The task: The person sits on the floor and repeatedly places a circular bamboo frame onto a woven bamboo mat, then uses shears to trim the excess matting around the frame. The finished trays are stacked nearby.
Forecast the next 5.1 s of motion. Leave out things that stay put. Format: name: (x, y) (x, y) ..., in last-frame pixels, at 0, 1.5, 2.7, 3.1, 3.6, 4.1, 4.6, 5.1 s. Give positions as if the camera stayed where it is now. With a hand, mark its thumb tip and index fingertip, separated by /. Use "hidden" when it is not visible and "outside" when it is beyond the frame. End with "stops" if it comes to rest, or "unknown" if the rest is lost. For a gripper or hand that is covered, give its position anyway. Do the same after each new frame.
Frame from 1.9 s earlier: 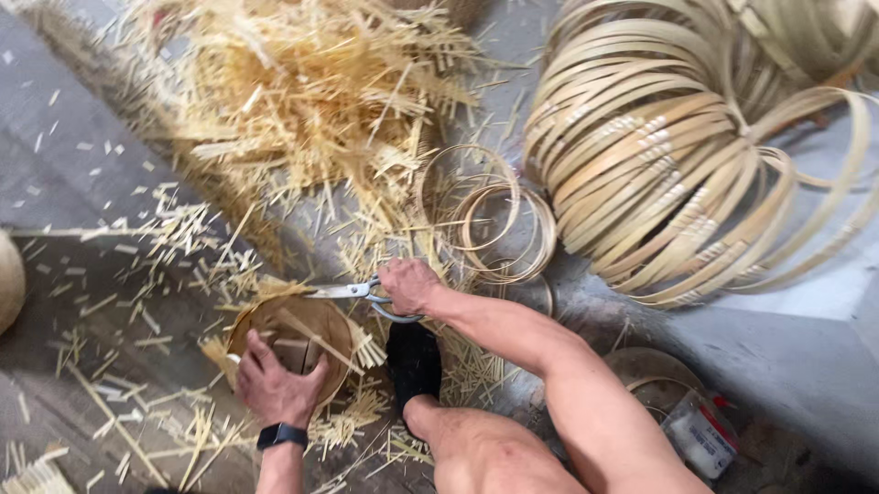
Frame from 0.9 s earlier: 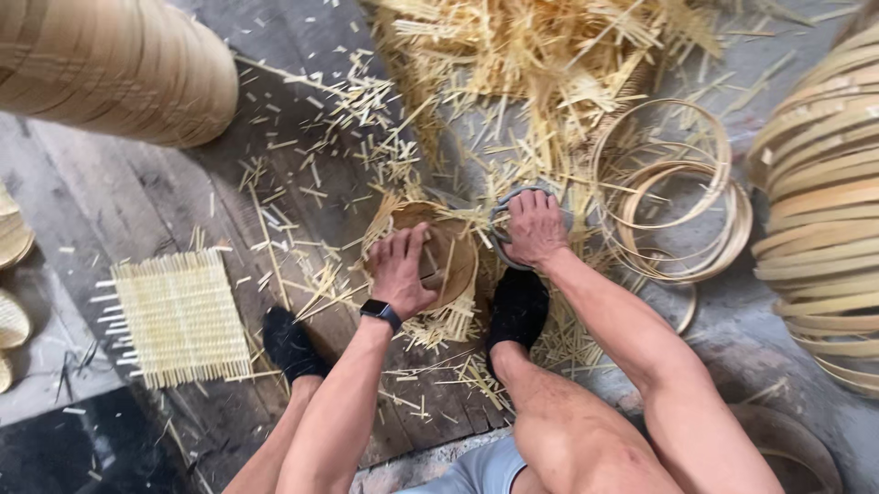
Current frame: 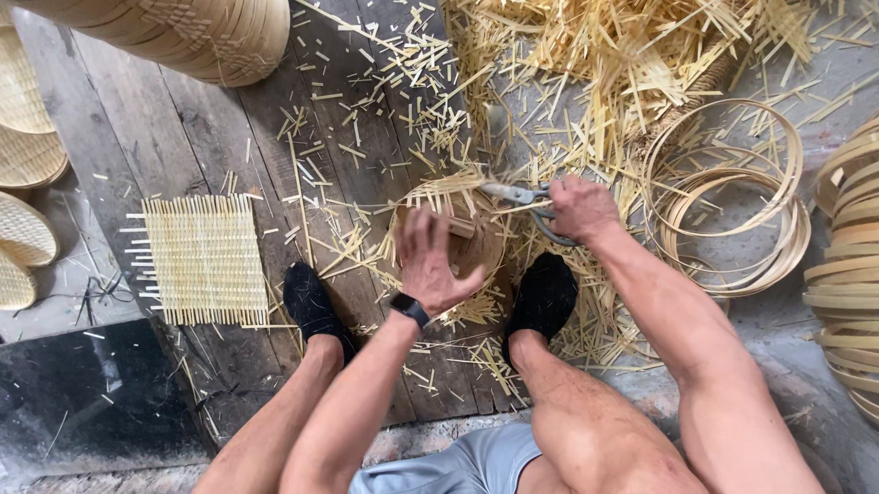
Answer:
grey metal shears: (530, 199) (495, 201) (515, 197) (534, 207) (519, 204) (514, 207) (554, 175) (567, 176)
round woven bamboo tray: (448, 244) (441, 241) (430, 239) (433, 238) (436, 242) (431, 244) (432, 243) (451, 252)
round wooden mold with handle: (450, 244) (443, 241) (433, 241) (435, 240) (438, 243) (432, 245) (434, 245) (449, 259)
left hand: (474, 267)/(438, 206) (461, 277)/(453, 222) (463, 264)/(409, 207) (462, 267)/(416, 207) (443, 285)/(445, 215) (469, 275)/(443, 215) (454, 271)/(451, 217) (452, 200)/(446, 196)
right hand: (555, 203)/(569, 200) (523, 223)/(536, 210) (533, 214)/(554, 193) (541, 225)/(571, 198) (532, 215)/(554, 199) (530, 218)/(549, 197) (561, 195)/(573, 198) (493, 236)/(499, 224)

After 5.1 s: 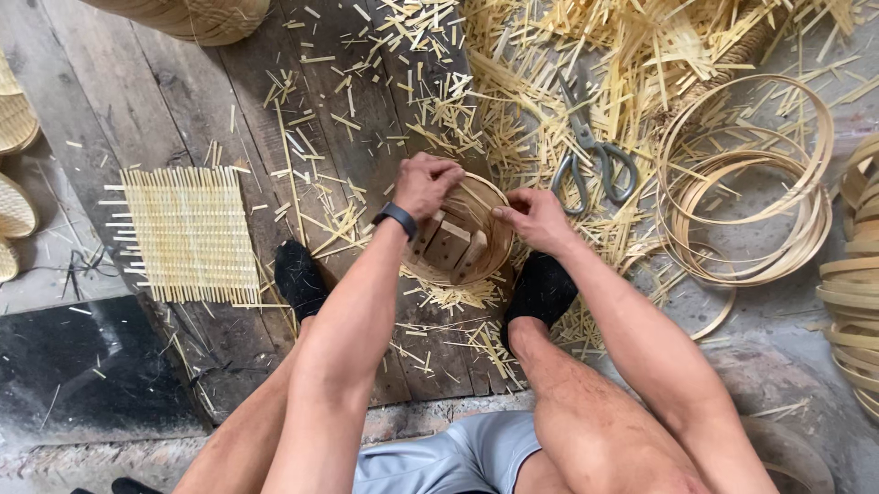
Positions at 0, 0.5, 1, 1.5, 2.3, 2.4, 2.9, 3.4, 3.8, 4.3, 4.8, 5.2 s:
round woven bamboo tray: (456, 228) (455, 228) (452, 233) (453, 222) (445, 206) (453, 221) (423, 217) (402, 213) (424, 162) hidden hidden hidden
round wooden mold with handle: (453, 236) (453, 234) (448, 237) (450, 228) (462, 225) (466, 235) (504, 236) (573, 188) (575, 197) (575, 206) (578, 209) (465, 224)
left hand: (459, 172)/(452, 167) (427, 165)/(418, 158) (401, 216)/(395, 213) (421, 260)/(426, 260) (418, 264)/(409, 234) (442, 266)/(424, 238) (361, 198)/(383, 205) (472, 233)/(428, 194) (403, 246)/(422, 224) unknown
right hand: (501, 213)/(508, 199) (503, 222)/(513, 211) (504, 231)/(506, 229) (502, 244)/(502, 246) (492, 226)/(494, 211) (476, 232)/(468, 212) (547, 233)/(513, 211) (551, 204)/(601, 154) (554, 207)/(602, 159) (553, 213)/(602, 164) (559, 212)/(606, 163) (535, 196)/(498, 188)

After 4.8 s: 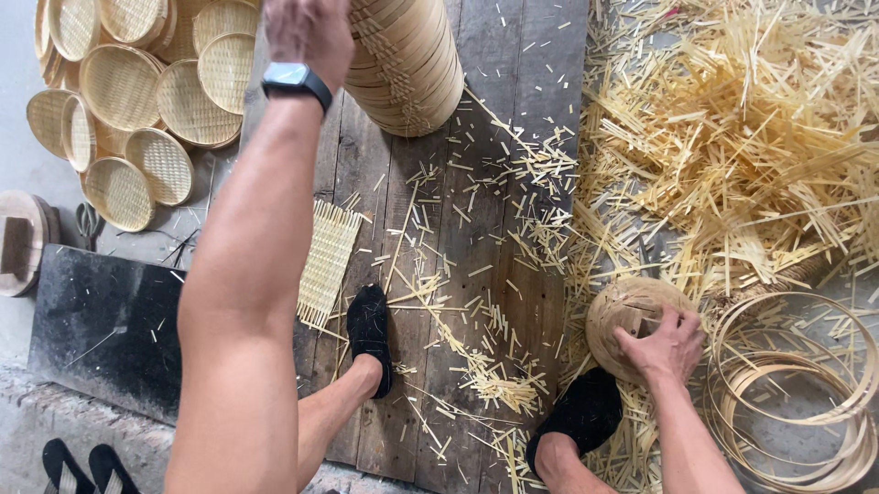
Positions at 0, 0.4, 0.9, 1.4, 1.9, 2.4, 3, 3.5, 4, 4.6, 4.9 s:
round wooden mold with handle: (641, 328) (554, 299) (498, 290) (507, 294) (507, 294) hidden hidden hidden hidden hidden hidden
square woven bamboo mat: (323, 261) (323, 261) (323, 261) (307, 240) (289, 230) (517, 268) (515, 289) (510, 279) (511, 282) (531, 298) (531, 298)
single thin bamboo hoop: (799, 360) (799, 360) (799, 360) (799, 360) (799, 360) (799, 360) (799, 360) (799, 360) (842, 363) outside (730, 339)
left hand: outside (502, 263)/(501, 258) (409, 246)/(400, 228) (355, 272)/(330, 254) (319, 246)/(316, 240) (485, 335)/(507, 326) (465, 287)/(459, 275) (466, 283)/(457, 270) (462, 285)/(427, 255) (603, 376)/(609, 356) (573, 313)/(597, 311)
right hand: (617, 332)/(667, 306) (614, 300)/(580, 287) (571, 311)/(548, 319) (579, 336)/(562, 343) (576, 338)/(564, 339) (608, 309)/(575, 304) (578, 307)/(578, 299) (588, 303)/(596, 296) (751, 377)/(763, 374) (798, 451)/(802, 452) (830, 481)/(826, 474)

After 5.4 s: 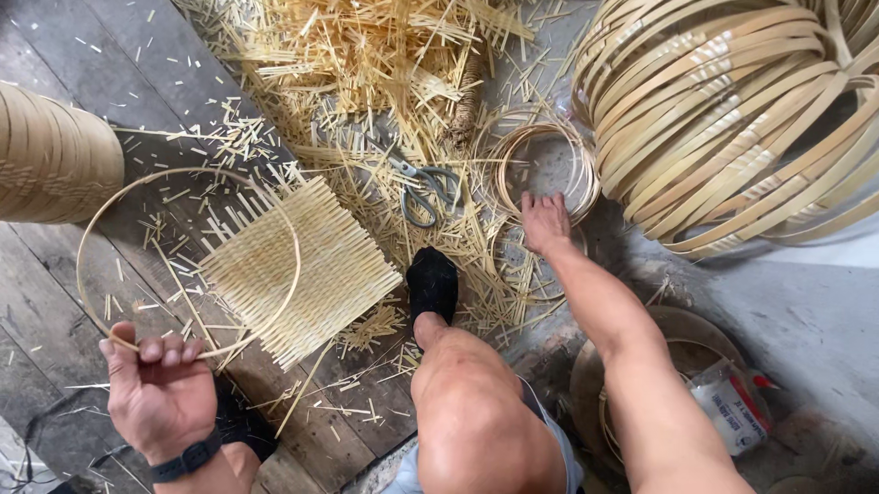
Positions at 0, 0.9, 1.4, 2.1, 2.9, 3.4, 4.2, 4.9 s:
single thin bamboo hoop: (188, 263) (153, 265) (177, 246) (325, 244) (293, 264) (325, 254) (326, 255) (331, 260)
bunch of thin bamboo hoops: (545, 170) (552, 89) hidden hidden hidden hidden hidden hidden
left hand: (98, 346)/(128, 340) (80, 345)/(89, 346) (98, 337)/(107, 350) (214, 311)/(235, 297) (168, 326)/(197, 337) (271, 294)/(249, 277) (278, 294)/(267, 288) (280, 307)/(272, 302)
right hand: (535, 228)/(529, 191) (760, 70)/(740, 54) unknown

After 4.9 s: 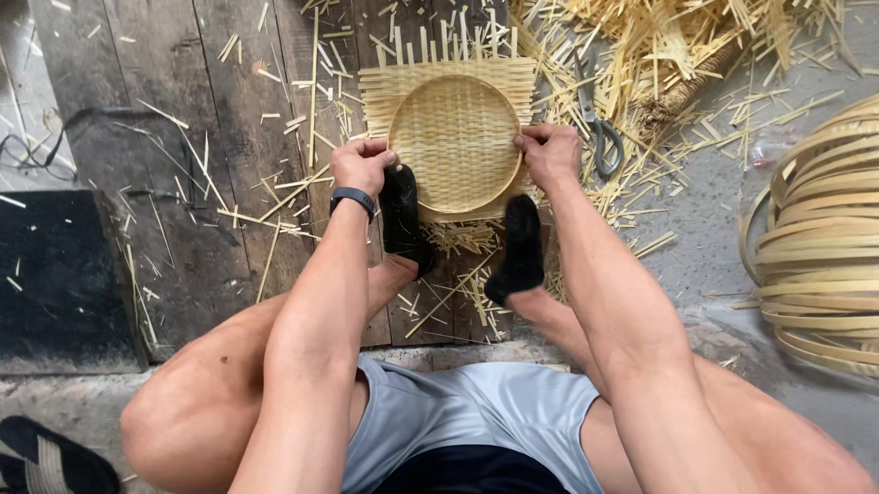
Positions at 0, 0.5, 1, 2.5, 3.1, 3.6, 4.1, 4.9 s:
grey metal shears: (591, 119) (591, 119) (591, 119) (591, 119) (591, 119) (591, 119) (591, 141) (576, 136)
round wooden mold with handle: hidden hidden hidden hidden (508, 130) (466, 142) (472, 125) (469, 138)
square woven bamboo mat: (450, 134) (469, 125) (475, 123) (449, 149) (499, 100) (467, 143) (473, 124) (469, 139)
single thin bamboo hoop: (456, 143) (467, 140) (468, 139) (449, 150) (503, 124) (466, 143) (471, 126) (469, 138)
left hand: (391, 156)/(386, 147) (435, 100)/(430, 80) (452, 75)/(452, 80) (397, 116)/(398, 130) (509, 115)/(503, 85) (449, 194)/(443, 166) (497, 155)/(450, 89) (488, 174)/(463, 95)
right hand: (518, 142)/(524, 133) (437, 203)/(437, 139) (451, 157)/(443, 124) (401, 87)/(418, 87) (684, 123)/(693, 120) (581, 168)/(597, 156) (580, 181)/(585, 171) (554, 166)/(571, 171)

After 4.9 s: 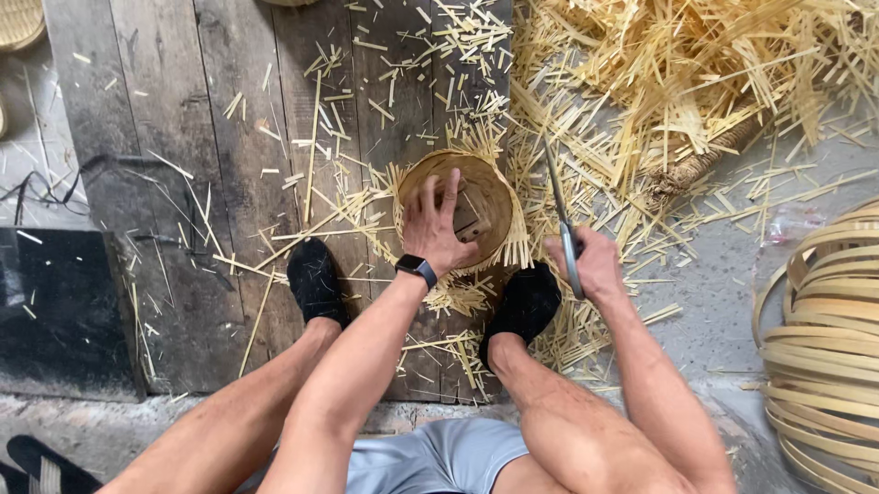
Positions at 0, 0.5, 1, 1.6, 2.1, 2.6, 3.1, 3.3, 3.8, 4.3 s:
grey metal shears: (564, 226) (549, 212) (546, 199) (540, 196) (547, 204) (545, 202) (539, 201) stops
left hand: (475, 245)/(450, 171) (476, 249)/(466, 177) (472, 260)/(489, 190) (467, 247)/(454, 197) (466, 254)/(460, 199) (487, 245)/(475, 206) (469, 267)/(478, 224) (469, 271)/(477, 226) (473, 258)/(470, 197) (480, 249)/(456, 189)
right hand: (542, 248)/(563, 251) (566, 224)/(584, 222) (560, 211)/(582, 206) (553, 209)/(571, 202) (563, 211)/(576, 211) (558, 211)/(579, 208) (564, 213)/(576, 206) (563, 207)/(570, 208) (557, 211)/(568, 208) (552, 211)/(567, 209)

